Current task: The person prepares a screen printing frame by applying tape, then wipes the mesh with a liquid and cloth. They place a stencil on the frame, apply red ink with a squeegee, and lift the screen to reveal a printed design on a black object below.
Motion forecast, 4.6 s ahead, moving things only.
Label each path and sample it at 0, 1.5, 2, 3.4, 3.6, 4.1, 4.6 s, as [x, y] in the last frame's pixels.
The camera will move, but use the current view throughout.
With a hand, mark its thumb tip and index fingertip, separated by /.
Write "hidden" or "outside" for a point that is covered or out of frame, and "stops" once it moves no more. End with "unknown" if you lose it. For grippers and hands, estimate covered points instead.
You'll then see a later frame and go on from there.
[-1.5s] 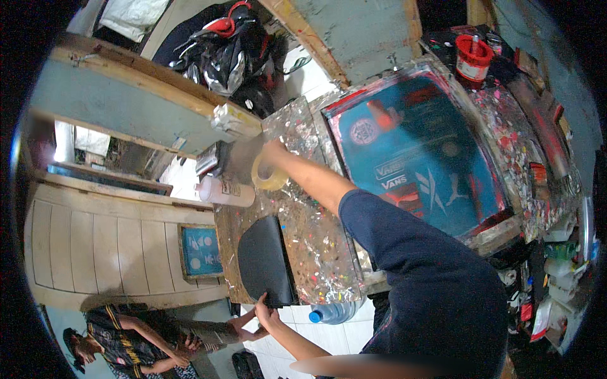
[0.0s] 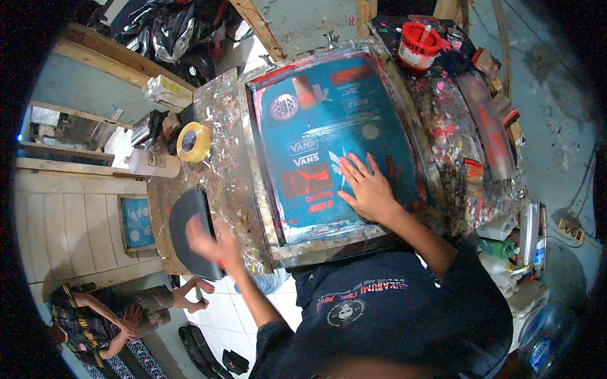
small wooden squeegee with orange blade: [473, 176] [424, 147] [333, 123] [350, 179] [341, 140] [343, 221] [480, 201]
left hand: [222, 221]/[200, 221] [332, 251]/[316, 223] [335, 248]/[321, 226] [337, 248]/[323, 227] [337, 248]/[323, 227] [336, 247]/[324, 227] [331, 246]/[321, 229]
right hand: [340, 194]/[343, 164] [427, 157]/[436, 148] [321, 131]/[345, 124] [356, 189]/[349, 177] [346, 150]/[340, 137] [351, 229]/[343, 213] [492, 196]/[499, 193]

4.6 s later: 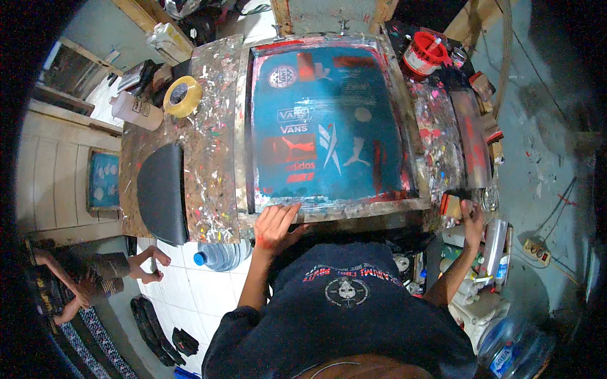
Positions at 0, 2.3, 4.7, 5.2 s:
teal screen printing frame: [327, 128] outside hidden hidden
dark navy fabric scrap: hidden [459, 85] [373, 147] [454, 74]
right hand: [465, 203]/[470, 202] [469, 93]/[474, 89] [340, 169]/[348, 146] [456, 69]/[460, 59]

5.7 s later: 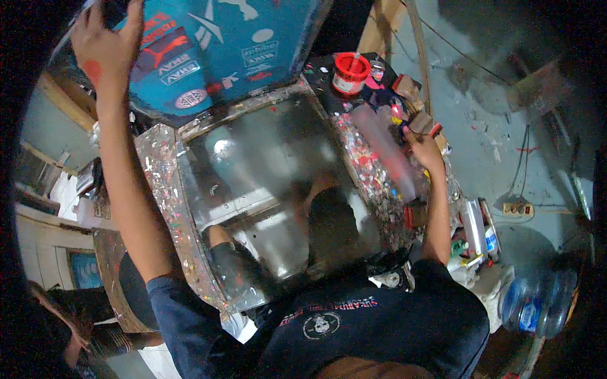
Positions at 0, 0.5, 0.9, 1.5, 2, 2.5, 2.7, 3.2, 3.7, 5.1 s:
teal screen printing frame: [216, 45] [206, 55] [206, 70] [263, 190] [266, 192] stops
translucent plastic sheet with red prints: [387, 152] [316, 205] [313, 197] hidden hidden hidden hidden hidden hidden hidden
right hand: [406, 127]/[415, 135] outside outside [349, 259]/[342, 238] [344, 258]/[337, 233] [406, 244]/[389, 224] [381, 259]/[394, 238] [379, 267]/[391, 244] [388, 259]/[393, 242] [428, 137]/[439, 126]

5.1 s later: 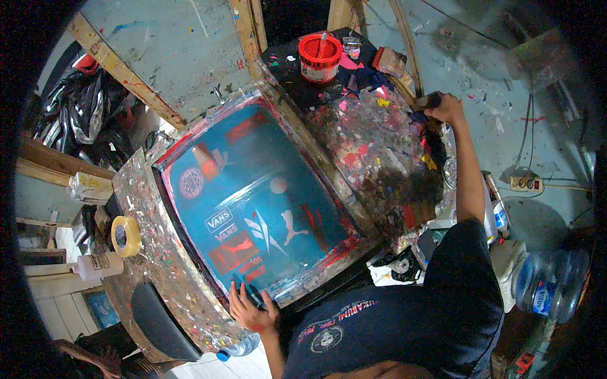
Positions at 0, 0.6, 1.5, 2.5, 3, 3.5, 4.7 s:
wide wooden squeegee with red blade: [429, 102] [437, 112] stops
dark cloth with pink patches: hidden [419, 119] hidden [428, 134] [430, 142] stops
left hand: [261, 292]/[241, 284] [263, 292]/[243, 285] [271, 282]/[249, 276] [263, 287]/[243, 280] [262, 289]/[243, 281] [276, 296]/[251, 287] [280, 308]/[255, 300]
right hand: [425, 116]/[436, 101] [381, 104]/[388, 101] [391, 102]/[397, 99] [430, 135]/[433, 133] [425, 157]/[432, 158] [432, 156]/[437, 154] [429, 149]/[441, 149]

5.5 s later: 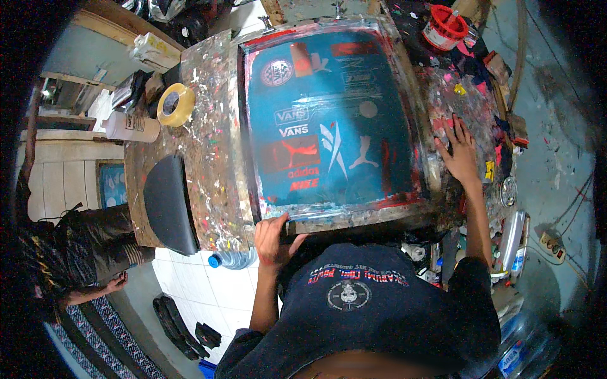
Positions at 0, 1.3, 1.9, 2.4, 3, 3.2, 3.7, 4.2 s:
teal screen printing frame: [327, 125] [329, 126] [329, 126] [329, 126] [329, 126] [327, 126] [325, 124] [321, 113]
small yellow fabric scrap: [459, 89] [459, 89] [459, 89] [459, 89] [459, 89] [459, 89] [459, 89] [446, 85]
left hand: [305, 233]/[286, 214] [306, 231]/[287, 212] [308, 231]/[290, 211] [308, 230]/[289, 210] [307, 231]/[290, 211] [305, 232]/[288, 210] [308, 234]/[292, 209] [440, 124]/[442, 110]
right hand: [440, 141]/[445, 118] [435, 140]/[429, 121] [438, 131]/[436, 110] [443, 132]/[440, 111] [440, 132]/[438, 111] [439, 134]/[437, 112] [437, 133]/[436, 113] [452, 86]/[449, 79]

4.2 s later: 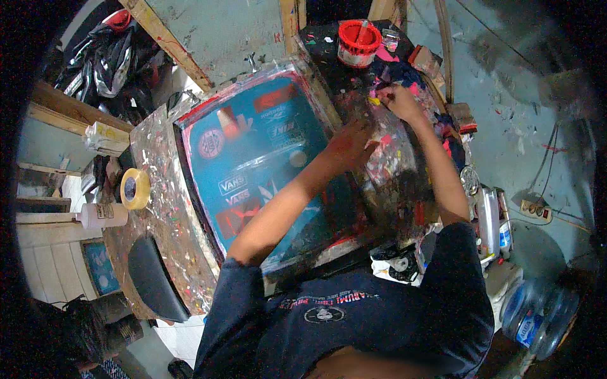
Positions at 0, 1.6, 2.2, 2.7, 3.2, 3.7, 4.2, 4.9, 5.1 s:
yellow fabric scrap: [427, 173] [427, 173] [427, 173] [427, 173] [435, 178] [435, 183] [437, 182] [433, 183] [429, 181]
small yellow fabric scrap: [375, 100] [394, 97] stops
left hand: [374, 146]/[372, 131] [398, 122]/[395, 110] [398, 132]/[393, 112] [395, 143]/[396, 122] [407, 170]/[412, 153] [410, 175]/[414, 169] [412, 183]/[420, 175] [421, 182]/[426, 178] [420, 189]/[425, 180]
right hand: [382, 99]/[378, 93] [399, 100]/[401, 99] [396, 94]/[398, 97] [400, 98]/[403, 101] [430, 176]/[426, 165] [432, 177]/[430, 170] [432, 173]/[431, 171] [429, 175]/[431, 172] [437, 171]/[435, 166]

